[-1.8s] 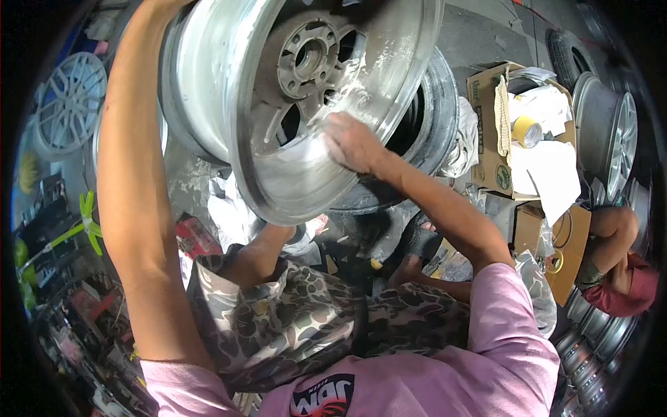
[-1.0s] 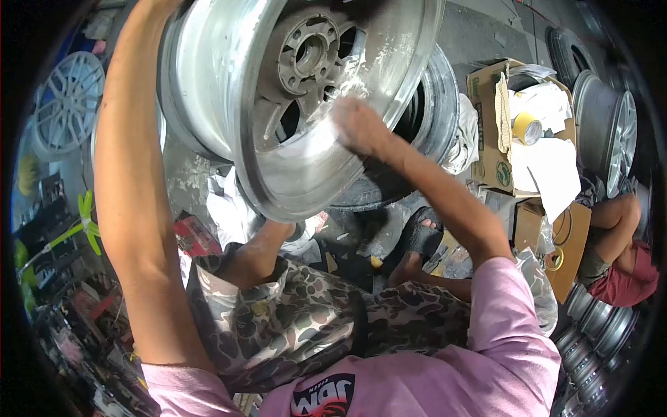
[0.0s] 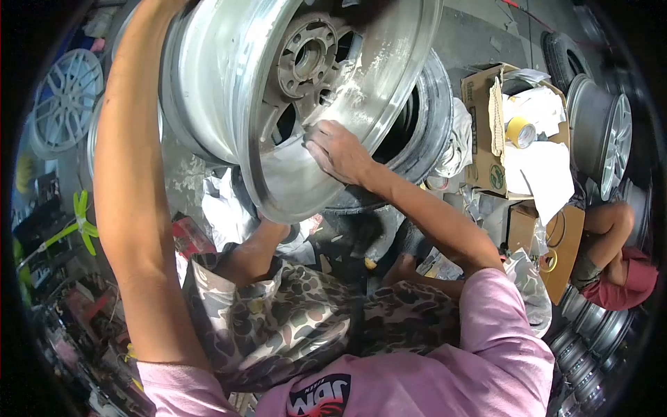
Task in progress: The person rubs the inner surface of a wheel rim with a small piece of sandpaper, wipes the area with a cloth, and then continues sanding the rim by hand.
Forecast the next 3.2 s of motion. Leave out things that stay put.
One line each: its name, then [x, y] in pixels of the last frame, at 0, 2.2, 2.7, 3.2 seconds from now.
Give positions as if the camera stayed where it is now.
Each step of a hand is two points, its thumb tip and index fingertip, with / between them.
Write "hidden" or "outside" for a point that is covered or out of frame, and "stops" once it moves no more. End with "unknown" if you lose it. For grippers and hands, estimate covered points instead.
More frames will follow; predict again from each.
small piece of sandpaper: [310, 134] hidden hidden [331, 126]

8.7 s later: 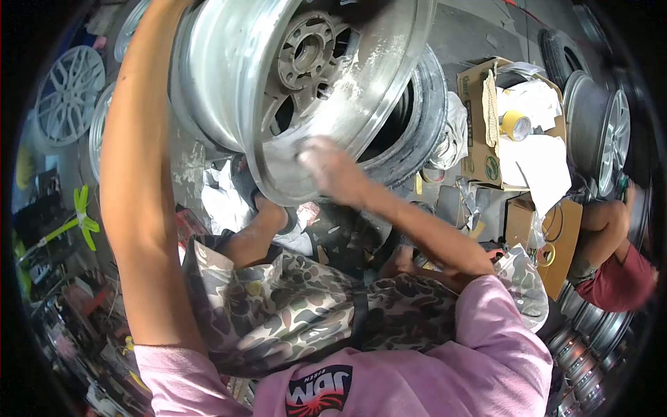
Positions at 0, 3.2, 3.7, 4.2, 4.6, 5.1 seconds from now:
small piece of sandpaper: [301, 149] hidden hidden [320, 143] [331, 129] [310, 139]

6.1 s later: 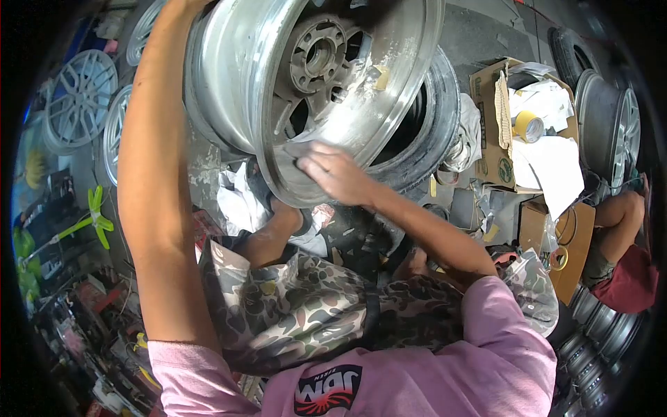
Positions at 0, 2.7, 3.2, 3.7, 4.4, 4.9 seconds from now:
silver alloy wheel rim: [311, 75] [322, 77] [326, 66] [345, 68] stops
small piece of sandpaper: [298, 150] [379, 70] [415, 96] [437, 153] [443, 122] [425, 142]
left hand: outside outside outside [430, 149]/[419, 119] [429, 122]/[428, 122] [414, 144]/[413, 142]
right hand: [307, 173]/[301, 157] [387, 77]/[387, 68] [431, 106]/[424, 102] [452, 142]/[439, 131] [456, 143]/[443, 121] [439, 147]/[424, 126]

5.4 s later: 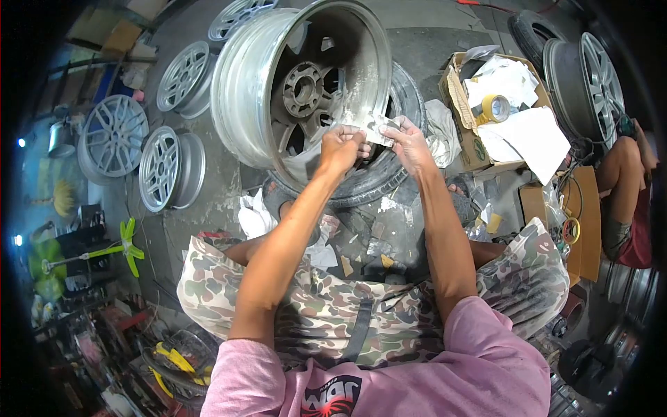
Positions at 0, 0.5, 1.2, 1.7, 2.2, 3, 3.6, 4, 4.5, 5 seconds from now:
silver alloy wheel rim: [301, 92] [301, 92] [301, 92] [301, 92] [301, 92] [295, 114] stops
small piece of sandpaper: [379, 130] [372, 128] [378, 128] [379, 132] [385, 113] [312, 152] [299, 158] [306, 154] [296, 162] [291, 164]
left hand: [364, 134]/[360, 134] [369, 135]/[358, 120] [369, 129]/[359, 111] [374, 136]/[364, 124] [368, 115]/[359, 103] [204, 47]/[220, 61] [213, 47]/[217, 65] [211, 45]/[215, 74] [210, 45]/[209, 79] [209, 45]/[211, 80]
right hand: [382, 128]/[385, 121] [382, 128]/[381, 122] [383, 129]/[379, 123] [381, 131]/[375, 123] [371, 115]/[367, 110] [316, 161]/[311, 158] [305, 162]/[299, 159] [306, 165]/[304, 161] [299, 165]/[299, 164] [301, 167]/[298, 165]

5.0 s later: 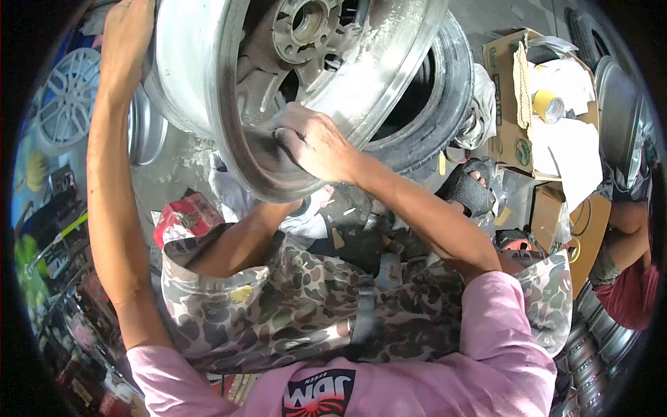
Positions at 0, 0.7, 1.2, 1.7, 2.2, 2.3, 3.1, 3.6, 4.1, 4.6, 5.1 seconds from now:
small piece of sandpaper: [280, 127] [296, 120] [278, 123] [291, 122] [315, 113] [293, 130] [309, 112] [284, 125] [281, 121] [297, 121] [280, 133]
right hand: [295, 132]/[290, 127] [300, 129]/[299, 124] [289, 132]/[292, 130] [301, 144]/[300, 137] [309, 136]/[312, 132] [301, 140]/[303, 137] [308, 135]/[301, 126] [296, 140]/[290, 129] [290, 132]/[288, 123] [304, 132]/[302, 127] [291, 142]/[288, 135]

